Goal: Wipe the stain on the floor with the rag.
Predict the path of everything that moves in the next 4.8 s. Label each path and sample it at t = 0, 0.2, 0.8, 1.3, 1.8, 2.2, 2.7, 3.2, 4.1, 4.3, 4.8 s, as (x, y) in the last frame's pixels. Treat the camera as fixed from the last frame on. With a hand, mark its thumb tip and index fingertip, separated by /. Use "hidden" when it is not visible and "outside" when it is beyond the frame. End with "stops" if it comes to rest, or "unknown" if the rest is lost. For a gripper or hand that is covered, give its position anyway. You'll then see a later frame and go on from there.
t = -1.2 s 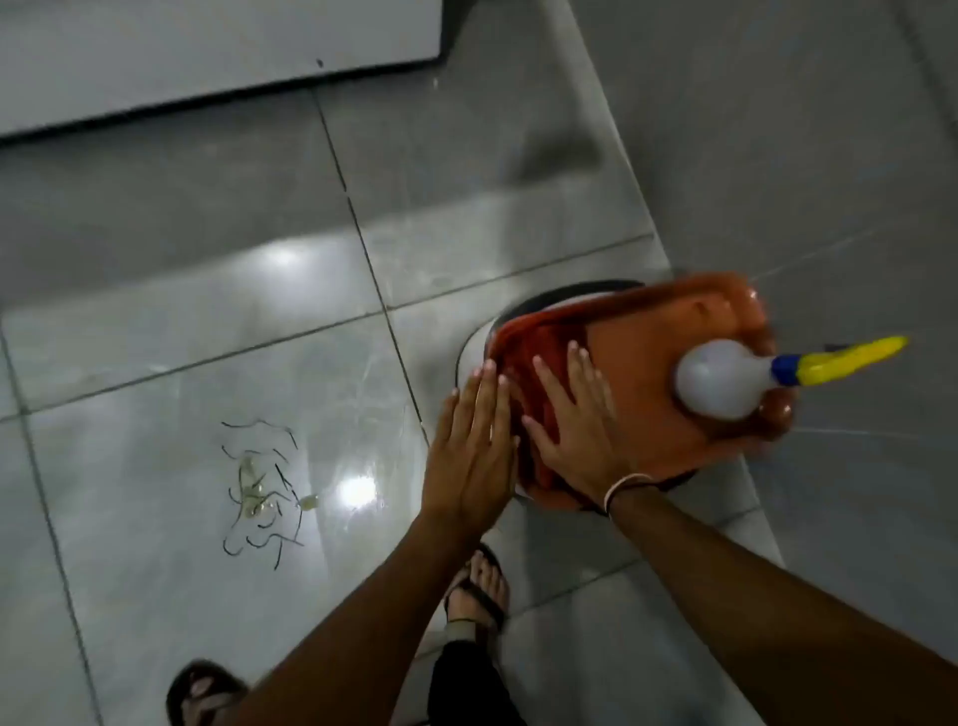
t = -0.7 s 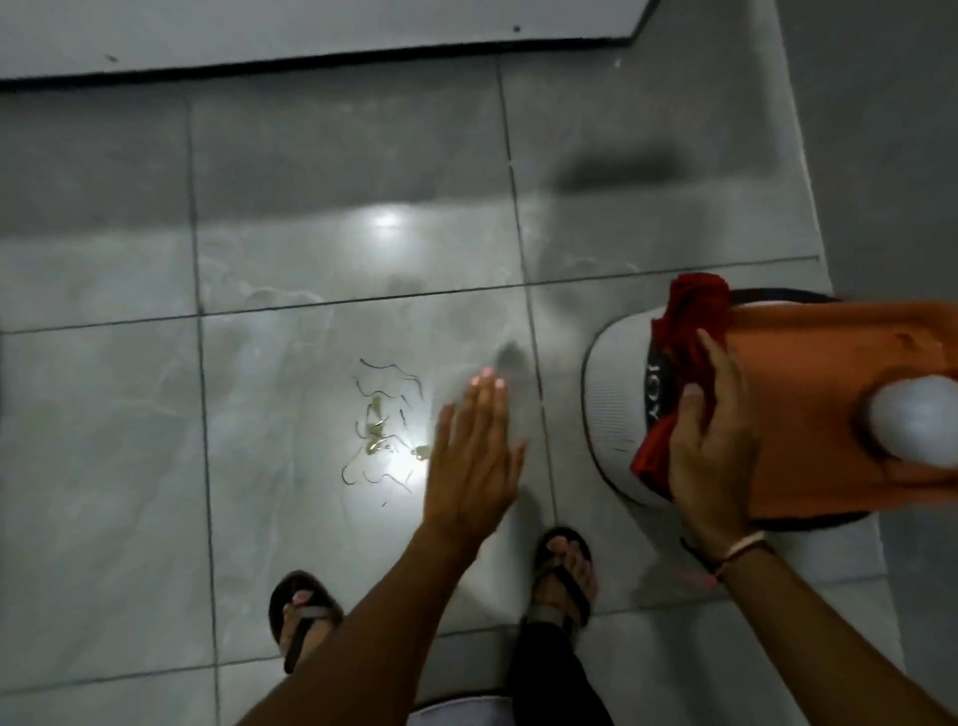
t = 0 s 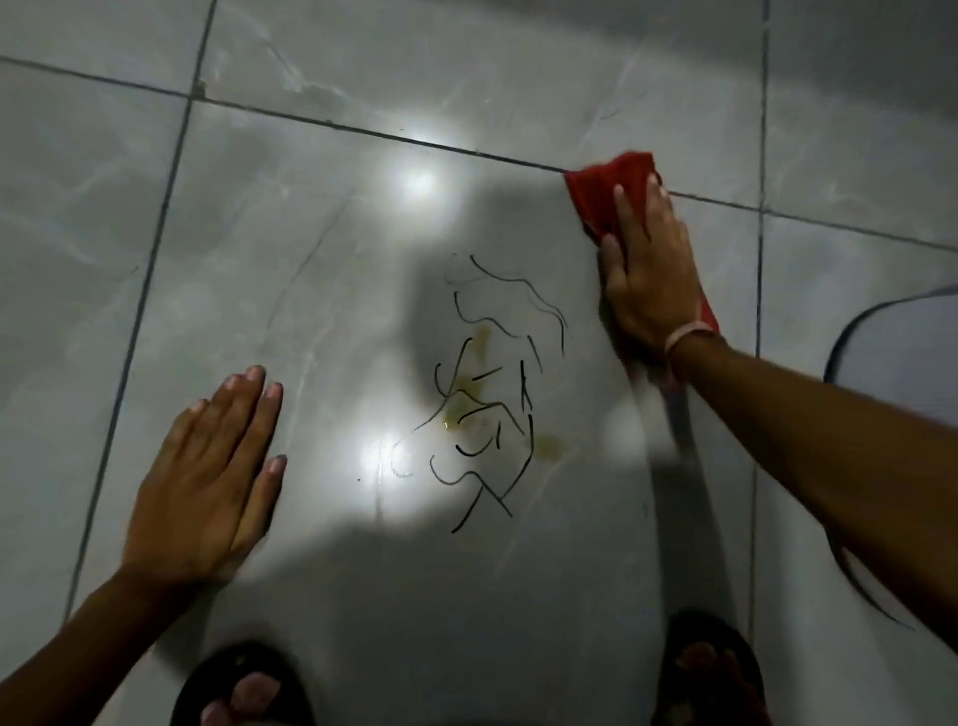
red rag: (636, 247) (538, 242) (548, 214) (480, 523) (461, 467) (534, 219) (531, 411) (534, 583) (560, 201) (522, 279) (594, 219)
right hand: (606, 237)/(629, 180) (504, 252)/(510, 195) (524, 221)/(519, 169) (495, 542)/(451, 526) (447, 504)/(414, 452) (510, 211)/(517, 157) (532, 419)/(500, 393) (550, 611)/(501, 584) (540, 212)/(529, 166) (505, 297)/(494, 254) (570, 219)/(565, 171)

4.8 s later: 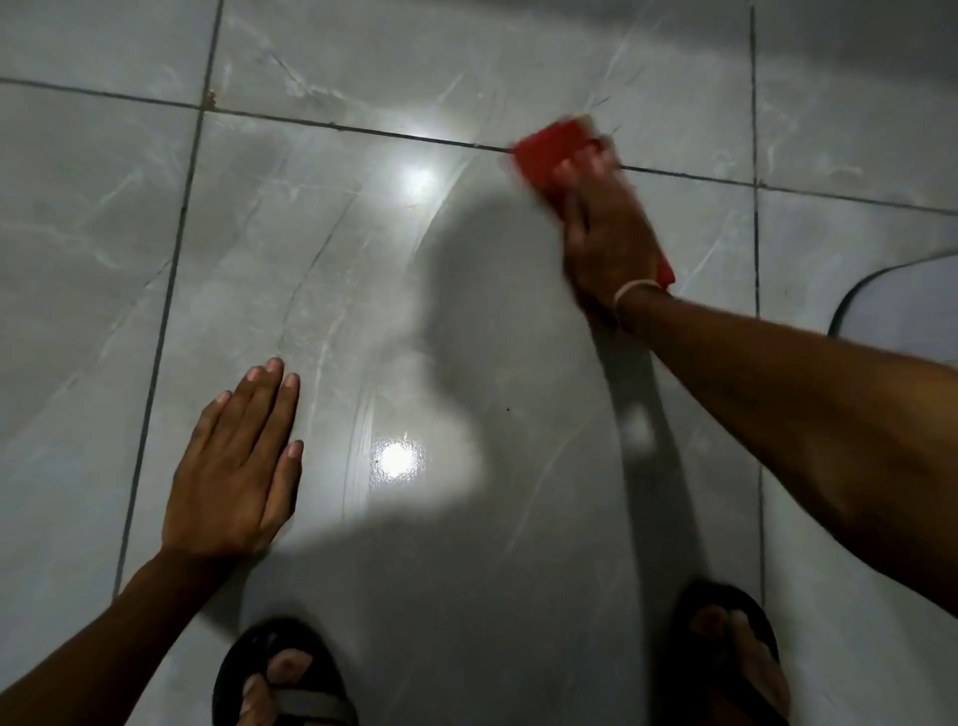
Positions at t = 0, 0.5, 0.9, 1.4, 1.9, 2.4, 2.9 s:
red rag: (588, 202) (420, 459) (507, 487) (678, 288) (579, 373) (432, 426) (537, 263)
right hand: (565, 204)/(558, 157) (435, 461)/(400, 456) (509, 512)/(468, 473) (646, 282)/(673, 233) (587, 400)/(554, 365) (444, 463)/(407, 411) (529, 307)/(511, 245)

